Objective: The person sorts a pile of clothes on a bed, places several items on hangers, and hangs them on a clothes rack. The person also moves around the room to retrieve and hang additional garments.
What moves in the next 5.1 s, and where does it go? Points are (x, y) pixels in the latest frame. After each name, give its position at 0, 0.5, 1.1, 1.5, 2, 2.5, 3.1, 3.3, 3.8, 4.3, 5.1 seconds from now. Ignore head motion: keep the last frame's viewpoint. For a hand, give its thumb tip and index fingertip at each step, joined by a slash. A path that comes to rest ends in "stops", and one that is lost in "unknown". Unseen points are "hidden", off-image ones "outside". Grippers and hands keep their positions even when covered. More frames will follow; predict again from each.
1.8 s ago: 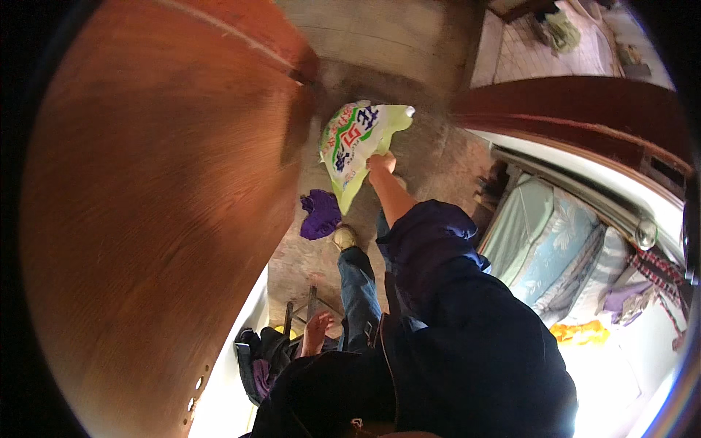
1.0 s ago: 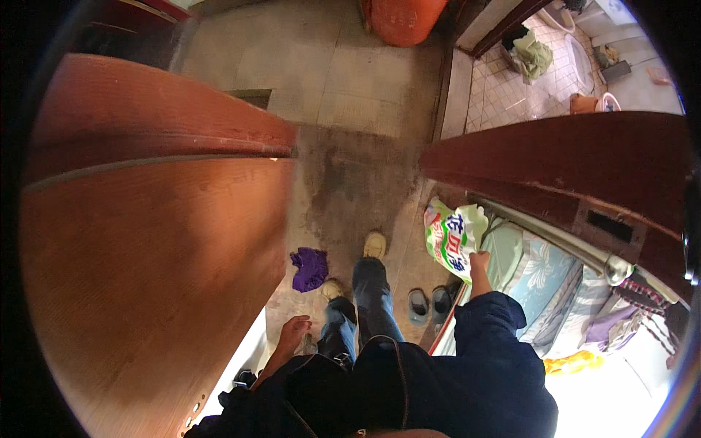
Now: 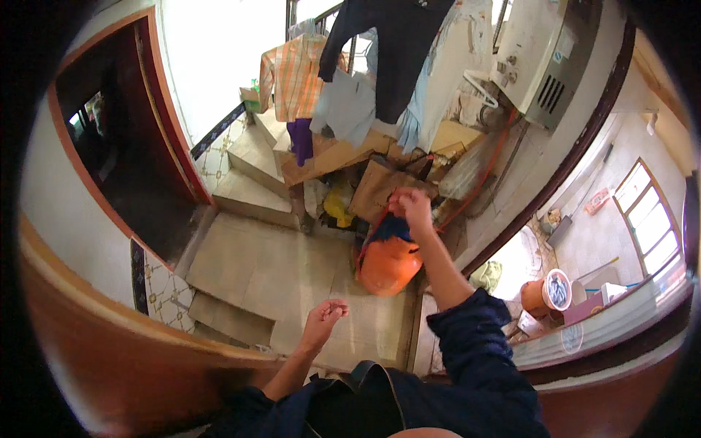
black pants on hanger: (392, 38) (392, 38) (397, 24) (394, 18) (397, 9) (359, 35) (311, 75) (305, 74) (303, 76) (306, 73) (321, 57)
grey garment on blue hanger: (346, 107) (346, 107) (346, 107) (346, 107) (346, 107) (346, 107) (346, 107) (346, 107) (346, 107) (351, 101) (330, 90)
left hand: (339, 311)/(344, 305) (305, 174)/(307, 170) (347, 28)/(335, 18) (339, 15)/(344, 16) outside outside (289, 17)/(293, 21) (290, 24)/(294, 27) (293, 31)/(297, 34) (301, 38)/(306, 39) (330, 41)/(337, 45)
right hand: (404, 198)/(399, 193) (466, 20)/(469, 16) (438, 19)/(442, 22) outside outside (404, 5)/(413, 4) outside outside (418, 28)/(420, 23) (379, 74)/(383, 73) (345, 81)/(345, 81)

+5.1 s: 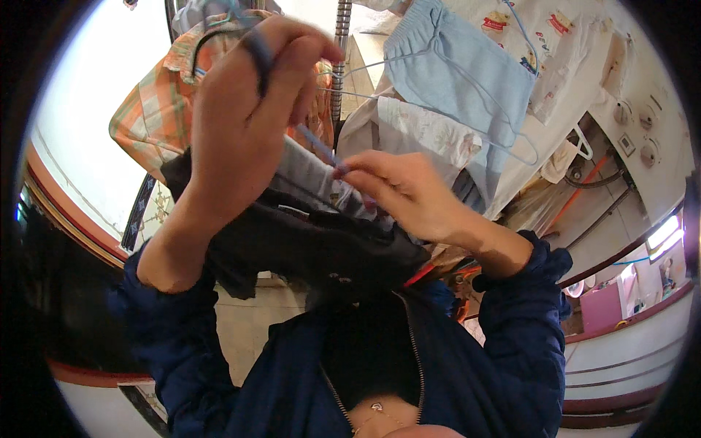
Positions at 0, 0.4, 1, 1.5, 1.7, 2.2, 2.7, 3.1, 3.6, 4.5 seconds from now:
black pants on hanger: (312, 250) (307, 267) (351, 261) (366, 307) (369, 345) (317, 386) (166, 380) (115, 372) (198, 437) (220, 366)
grey garment on blue hanger: (312, 181) (313, 209) (388, 215) (268, 218) (238, 272) (272, 403) (239, 327) hidden hidden hidden
small white garment on blue hanger: (425, 134) (434, 141) (407, 187) (386, 272) (364, 293) (273, 338) (147, 334) (126, 336) hidden hidden
orange plaid shirt on hanger: (175, 104) (175, 104) (175, 104) (175, 104) (175, 104) (214, 128) (152, 125) (181, 276) (252, 312) (273, 234)
left hand: (302, 36)/(331, 46) (125, 108)/(224, 60) (386, 35)/(415, 44) outside outside outside/(155, 412) unknown
right hand: (366, 175)/(361, 166) (497, 90)/(498, 87) (466, 188)/(456, 162) (364, 265)/(342, 268) (335, 268)/(330, 277) (277, 49)/(285, 43) (243, 10)/(235, 4) (175, 120)/(153, 115) (249, 135)/(224, 114) (555, 20)/(547, 15)

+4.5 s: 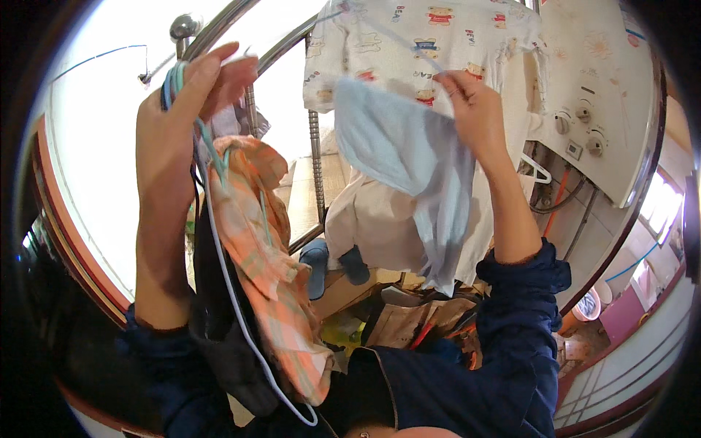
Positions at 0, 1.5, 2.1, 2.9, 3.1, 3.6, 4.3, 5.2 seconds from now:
black pants on hanger: (225, 334) (269, 326) (259, 278) (216, 339) (210, 339) (223, 314) (288, 327) (250, 340)
orange plaid shirt on hanger: (265, 268) (314, 276) (297, 220) (228, 284) (226, 288) (243, 267) (320, 273) (267, 287)
light blue pants on hanger: (411, 153) (343, 252) (374, 289) (259, 275) (251, 280) (250, 247) hidden hidden
white bear-print shirt on hanger: (427, 49) (427, 49) (427, 49) (420, 71) (401, 59) (424, 34) (354, 207) (314, 281)
large white T-shirt on hanger: (405, 214) (405, 214) (405, 214) (405, 214) (405, 214) (405, 214) (405, 214) (440, 143)
left hand: (205, 54)/(226, 49) (203, 94)/(213, 117) (150, 62)/(163, 61) (117, 89)/(125, 110) (117, 89)/(134, 94) (151, 60)/(170, 54) (168, 40)/(198, 30) (122, 116)/(139, 113)
right hand: (445, 79)/(442, 76) (324, 221)/(311, 187) (381, 166)/(376, 163) outside outside outside (363, 122)/(362, 118) outside

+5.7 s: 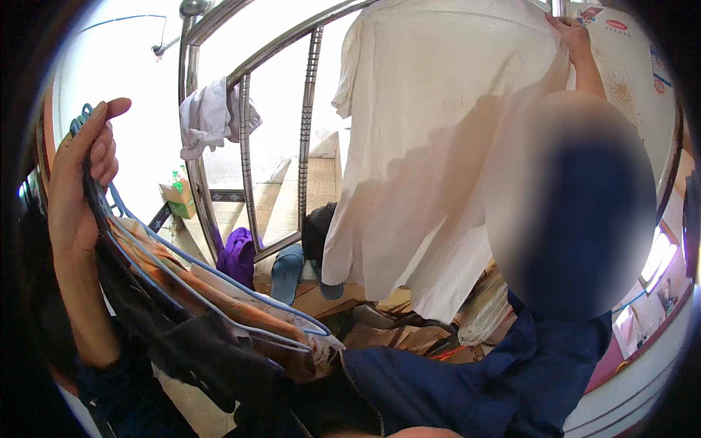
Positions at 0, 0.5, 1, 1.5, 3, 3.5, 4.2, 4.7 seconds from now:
black pants on hanger: (197, 345) (250, 342) (344, 276) (329, 228) (174, 373) (170, 429) (180, 422) (134, 431)
orange plaid shirt on hanger: (225, 301) (267, 281) (366, 221) (432, 197) (176, 341) (133, 391) (111, 369) (107, 416)
white bear-print shirt on hanger: (268, 307) (317, 297) hidden hidden hidden hidden hidden hidden
large white T-shirt on hanger: (438, 153) (450, 150) (448, 134) (396, 79) (242, 331) (125, 372) (107, 358) (105, 409)
left hand: (103, 107)/(125, 106) (195, 118)/(206, 117) (377, 143)/(380, 142) outside (86, 249)/(97, 241) (195, 339)/(203, 341) (136, 341)/(134, 329) (107, 363)/(111, 367)
right hand: (549, 15)/(555, 20) (543, 23)/(549, 27) (538, 6)/(551, 11) (547, 6)/(560, 12) (279, 333)/(286, 330) (253, 385)/(227, 360) (164, 386)/(154, 371) (152, 407)/(135, 398)

